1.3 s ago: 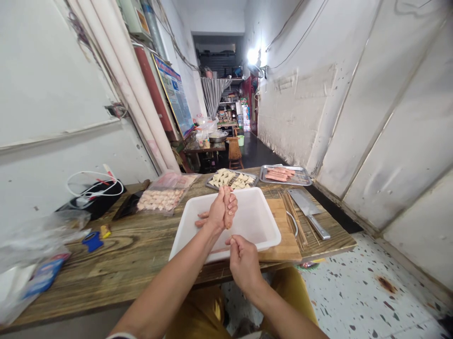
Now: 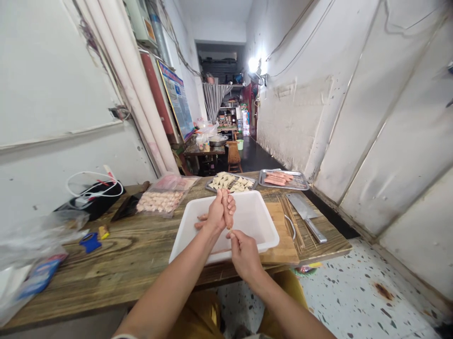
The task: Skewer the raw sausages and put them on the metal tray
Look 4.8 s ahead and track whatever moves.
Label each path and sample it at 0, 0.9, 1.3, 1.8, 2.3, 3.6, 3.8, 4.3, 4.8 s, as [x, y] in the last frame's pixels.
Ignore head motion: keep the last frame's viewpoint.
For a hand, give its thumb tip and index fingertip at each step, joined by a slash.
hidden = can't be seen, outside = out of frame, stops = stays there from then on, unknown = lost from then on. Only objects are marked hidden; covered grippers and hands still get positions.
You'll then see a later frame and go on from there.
bamboo skewer: [231, 231] [240, 231] [239, 230] [237, 227] [241, 224] [240, 230] [240, 228] [243, 221] [241, 229]
left hand: [221, 187]/[228, 193] [216, 186]/[227, 190] [220, 186]/[225, 195] [220, 185]/[228, 194] [217, 188]/[230, 183] [227, 187]/[230, 189] [225, 186]/[230, 187] [220, 189]/[231, 191] [218, 191]/[228, 198]
right hand: [233, 236]/[224, 240] [242, 239]/[240, 246] [244, 239]/[236, 243] [241, 235]/[234, 239] [246, 230]/[243, 232] [241, 232]/[240, 240] [241, 230]/[241, 238] [248, 230]/[242, 229] [250, 237]/[243, 232]

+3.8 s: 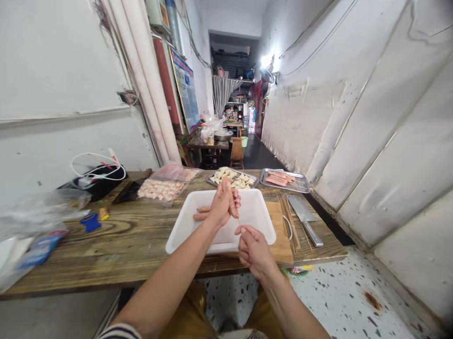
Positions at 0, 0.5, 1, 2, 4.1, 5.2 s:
raw pink sausage: [201, 217] [201, 217] [201, 217] [201, 217] hidden [216, 215]
left hand: [228, 180]/[232, 182] [222, 183]/[233, 186] [220, 185]/[229, 193] [226, 183]/[235, 196] unknown
right hand: [240, 225]/[239, 233] [246, 226]/[240, 225] [247, 233]/[242, 227] [246, 234]/[240, 226] [295, 206]/[298, 209] [298, 230]/[299, 233]

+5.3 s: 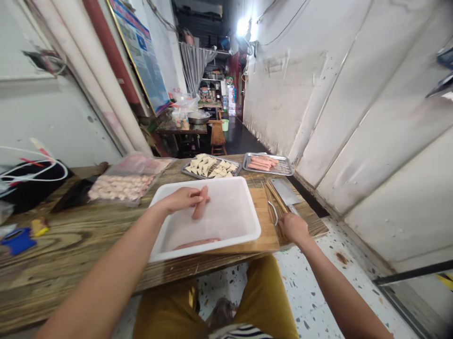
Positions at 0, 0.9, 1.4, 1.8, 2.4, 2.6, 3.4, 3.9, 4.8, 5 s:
raw pink sausage: [200, 202] [200, 188] [190, 192] [199, 189] [188, 185] [188, 186] [194, 178] [198, 182] [196, 187] [195, 186]
bamboo skewer: [277, 206] [275, 206] [236, 227] [235, 226] [228, 232] [228, 234] [233, 226] [222, 229] [213, 228] [210, 228]
left hand: [207, 201]/[205, 201] [198, 174]/[203, 176] [197, 174]/[196, 182] [200, 181]/[201, 181] [187, 167]/[193, 176] [188, 169]/[193, 177] [193, 165]/[206, 176] [195, 167]/[199, 174] [196, 172]/[200, 177] [193, 171]/[198, 175]
right hand: [281, 220]/[283, 222] [276, 238]/[277, 244] [243, 259]/[248, 266] [243, 260]/[248, 267] [237, 267]/[236, 257] [237, 267]/[235, 258] [240, 260]/[238, 261] [229, 265]/[227, 258] [224, 255]/[218, 241] [222, 252]/[214, 239]

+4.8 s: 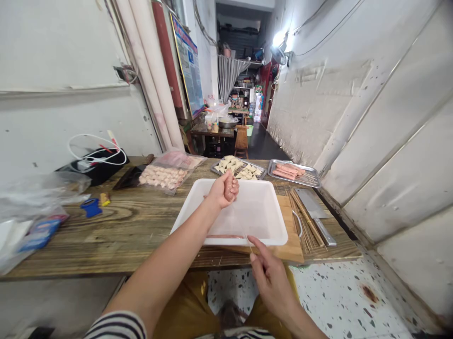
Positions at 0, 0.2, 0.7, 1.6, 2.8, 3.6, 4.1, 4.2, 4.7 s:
bamboo skewer: [243, 226] [241, 226] [239, 224] [240, 225] [237, 222] [236, 220] stops
left hand: [230, 172]/[233, 177] [227, 170]/[232, 175] [222, 169]/[230, 172] [223, 169]/[232, 171] [227, 167]/[237, 168] [228, 166]/[239, 166] [229, 164]/[239, 172] stops
right hand: [253, 255]/[246, 240] [251, 251]/[243, 238] [249, 249]/[242, 235] [249, 251]/[240, 236] [242, 242]/[231, 240] [238, 235]/[227, 237] [235, 232]/[225, 232] [235, 231]/[225, 232] [234, 227]/[225, 230]

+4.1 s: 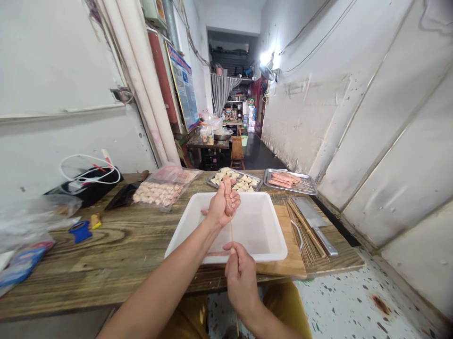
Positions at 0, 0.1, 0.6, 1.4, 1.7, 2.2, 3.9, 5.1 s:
raw pink sausage: [228, 197] [228, 197] [229, 197] [229, 196] [229, 196] [232, 197] [239, 198] [236, 203]
bamboo skewer: [232, 235] [231, 235] [232, 233] [231, 232] [231, 230] [233, 228] [239, 227] [238, 233]
left hand: [223, 178]/[234, 186] [223, 178]/[233, 187] [225, 178]/[234, 184] [225, 177]/[234, 187] [226, 177]/[235, 184] [228, 179]/[237, 183] [235, 181]/[244, 187] [232, 181]/[238, 182]
right hand: [232, 249]/[222, 250] [232, 248]/[222, 249] [231, 243]/[222, 248] [232, 241]/[222, 245] [231, 239]/[221, 244] [234, 234]/[225, 238] [239, 231]/[231, 235] [240, 243]/[230, 245]

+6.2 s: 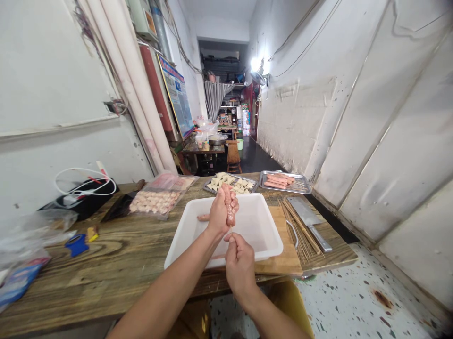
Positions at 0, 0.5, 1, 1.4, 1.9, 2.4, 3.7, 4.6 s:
bamboo skewer: [231, 231] [232, 231] [231, 229] [232, 235] [232, 236] [232, 237] [231, 233] [241, 231]
right hand: [233, 238]/[223, 243] [234, 236]/[225, 242] [235, 237]/[225, 237] [234, 245]/[225, 249] [233, 246]/[225, 250] [234, 248]/[224, 253] [232, 240]/[220, 247] [249, 243]/[243, 246]

